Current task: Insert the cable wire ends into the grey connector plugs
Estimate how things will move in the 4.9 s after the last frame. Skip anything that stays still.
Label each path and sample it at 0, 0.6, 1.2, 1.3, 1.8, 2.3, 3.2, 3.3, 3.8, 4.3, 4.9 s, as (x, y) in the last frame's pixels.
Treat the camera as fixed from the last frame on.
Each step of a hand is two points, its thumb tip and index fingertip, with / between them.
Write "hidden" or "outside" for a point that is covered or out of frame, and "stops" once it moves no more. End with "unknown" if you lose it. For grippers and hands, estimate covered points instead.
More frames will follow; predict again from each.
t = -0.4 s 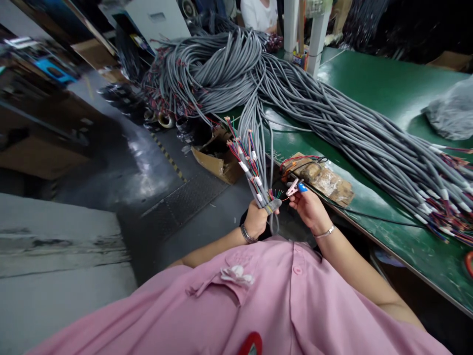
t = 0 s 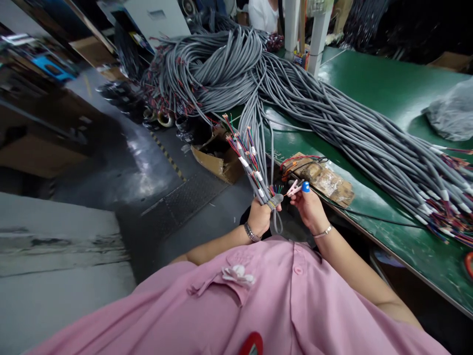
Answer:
bundle of grey cables with coloured wire ends: (258, 181) (258, 182) (257, 180) (259, 184) (254, 187) (254, 184) (274, 198) (276, 199) (261, 184) stops
left hand: (282, 196)/(278, 202) (280, 198)/(277, 205) (281, 205)/(281, 201) (283, 211)/(284, 204) (277, 219)/(281, 214) (275, 208)/(276, 202) (288, 219)/(283, 220) (289, 220)/(284, 218) (282, 206)/(281, 212) stops
right hand: (305, 184)/(295, 191) (310, 184)/(295, 190) (294, 209)/(291, 206) (286, 216)/(286, 208) (284, 209)/(279, 206) (274, 218)/(276, 221) (285, 207)/(284, 207) (288, 206)/(286, 206) (289, 205)/(289, 206) (289, 206)/(288, 205) (287, 208)/(289, 211)

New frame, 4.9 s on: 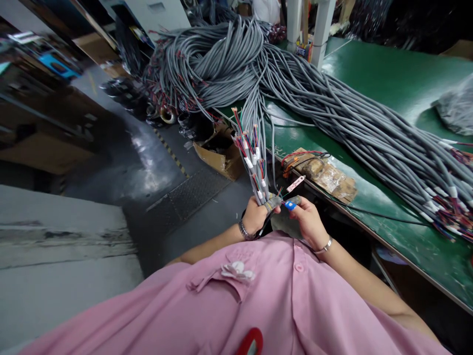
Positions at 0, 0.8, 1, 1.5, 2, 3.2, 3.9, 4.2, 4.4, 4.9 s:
bundle of grey cables with coloured wire ends: (259, 179) (266, 178) (268, 179) (270, 179) (267, 178) (264, 178) stops
right hand: (288, 204)/(289, 207) (305, 182)/(296, 190) (306, 179)/(294, 183) (311, 178)/(295, 185) (307, 180)/(295, 184) (307, 179)/(295, 184) (311, 179)/(295, 185) (306, 181)/(295, 185) (307, 181)/(297, 188) (304, 179)/(295, 181)

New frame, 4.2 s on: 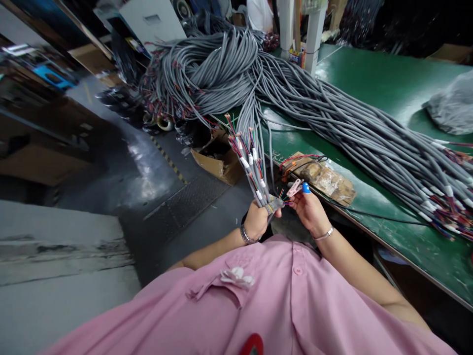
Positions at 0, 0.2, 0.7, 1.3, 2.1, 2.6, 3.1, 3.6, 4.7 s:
bundle of grey cables with coloured wire ends: (258, 183) (258, 184) (259, 184) (253, 185) (257, 184) (257, 188) (278, 199) (262, 186) (256, 186)
left hand: (280, 201)/(280, 210) (281, 201)/(279, 210) (281, 201)/(280, 208) (277, 201)/(278, 210) (279, 201)/(279, 209) (279, 207)/(278, 215) (289, 220)/(283, 224) (283, 207)/(281, 211) (278, 203)/(277, 206)
right hand: (304, 185)/(294, 189) (305, 186)/(296, 192) (302, 183)/(294, 185) (303, 184)/(293, 188) (307, 184)/(294, 189) (288, 203)/(286, 205) (280, 207)/(282, 210) (291, 206)/(289, 203) (284, 203)/(286, 205)

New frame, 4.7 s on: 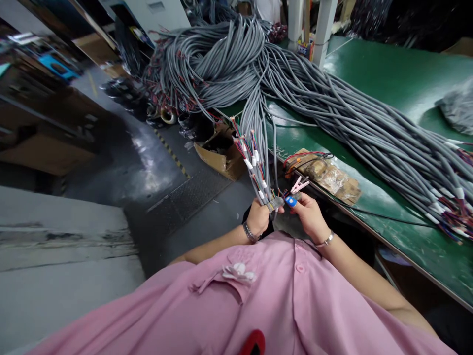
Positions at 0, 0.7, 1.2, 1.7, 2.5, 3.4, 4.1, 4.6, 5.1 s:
bundle of grey cables with coloured wire ends: (260, 181) (260, 182) (258, 181) (268, 184) (275, 188) (272, 178) (266, 180) stops
left hand: (282, 200)/(281, 202) (282, 200)/(280, 204) (279, 198)/(280, 205) (285, 208)/(281, 215) (288, 212)/(282, 218) (289, 199)/(286, 206) stops
right hand: (288, 200)/(290, 203) (286, 197)/(287, 199) (287, 201)/(289, 204) (291, 199)/(292, 195) (290, 203)/(289, 196) (310, 180)/(299, 185) (308, 182)/(300, 185) (310, 181)/(298, 185) (317, 180)/(299, 186)

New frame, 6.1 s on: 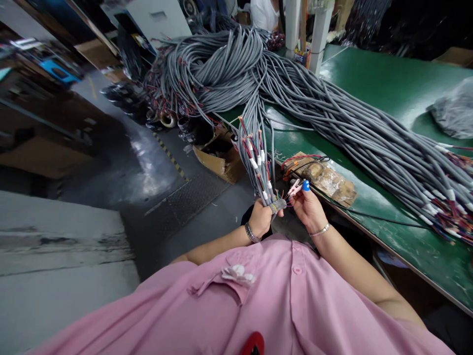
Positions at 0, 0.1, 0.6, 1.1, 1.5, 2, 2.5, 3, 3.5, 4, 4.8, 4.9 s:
bundle of grey cables with coloured wire ends: (263, 181) (262, 181) (259, 183) (260, 182) (255, 183) (258, 182) (261, 182) (259, 184) (279, 196) (265, 185) stops
left hand: (285, 201)/(282, 207) (285, 201)/(281, 206) (281, 200)/(279, 207) (282, 199)/(281, 206) (278, 199)/(277, 208) (280, 196)/(280, 203) (282, 197)/(281, 205) (280, 202)/(277, 210) (289, 218)/(283, 223) (284, 206)/(282, 209) (282, 208)/(282, 213) (282, 208)/(282, 214)
right hand: (304, 182)/(298, 185) (306, 183)/(298, 186) (304, 184)/(295, 187) (305, 180)/(296, 184) (312, 182)/(294, 188) (302, 183)/(297, 188) (303, 186)/(296, 186) (298, 194)/(290, 200) (285, 204)/(284, 207) stops

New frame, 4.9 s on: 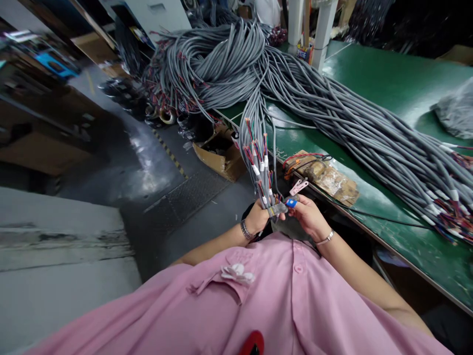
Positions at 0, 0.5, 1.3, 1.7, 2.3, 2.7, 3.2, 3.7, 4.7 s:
bundle of grey cables with coloured wire ends: (264, 183) (266, 184) (268, 180) (265, 180) (264, 181) (262, 181) (264, 180) (263, 181) (272, 194)
left hand: (285, 207)/(284, 213) (284, 206)/(284, 212) (289, 201)/(288, 206) (287, 201)/(287, 204) (287, 203)/(285, 205) (285, 198)/(285, 203) (287, 199)/(286, 204) (285, 201)/(284, 205) (289, 227)/(293, 216)
right hand: (288, 202)/(289, 205) (287, 201)/(288, 204) (308, 181)/(298, 187) (307, 181)/(299, 187) (314, 180)/(299, 189) (311, 183)/(300, 189) (305, 181)/(297, 187) (312, 183)/(298, 191) (295, 216)/(293, 209)

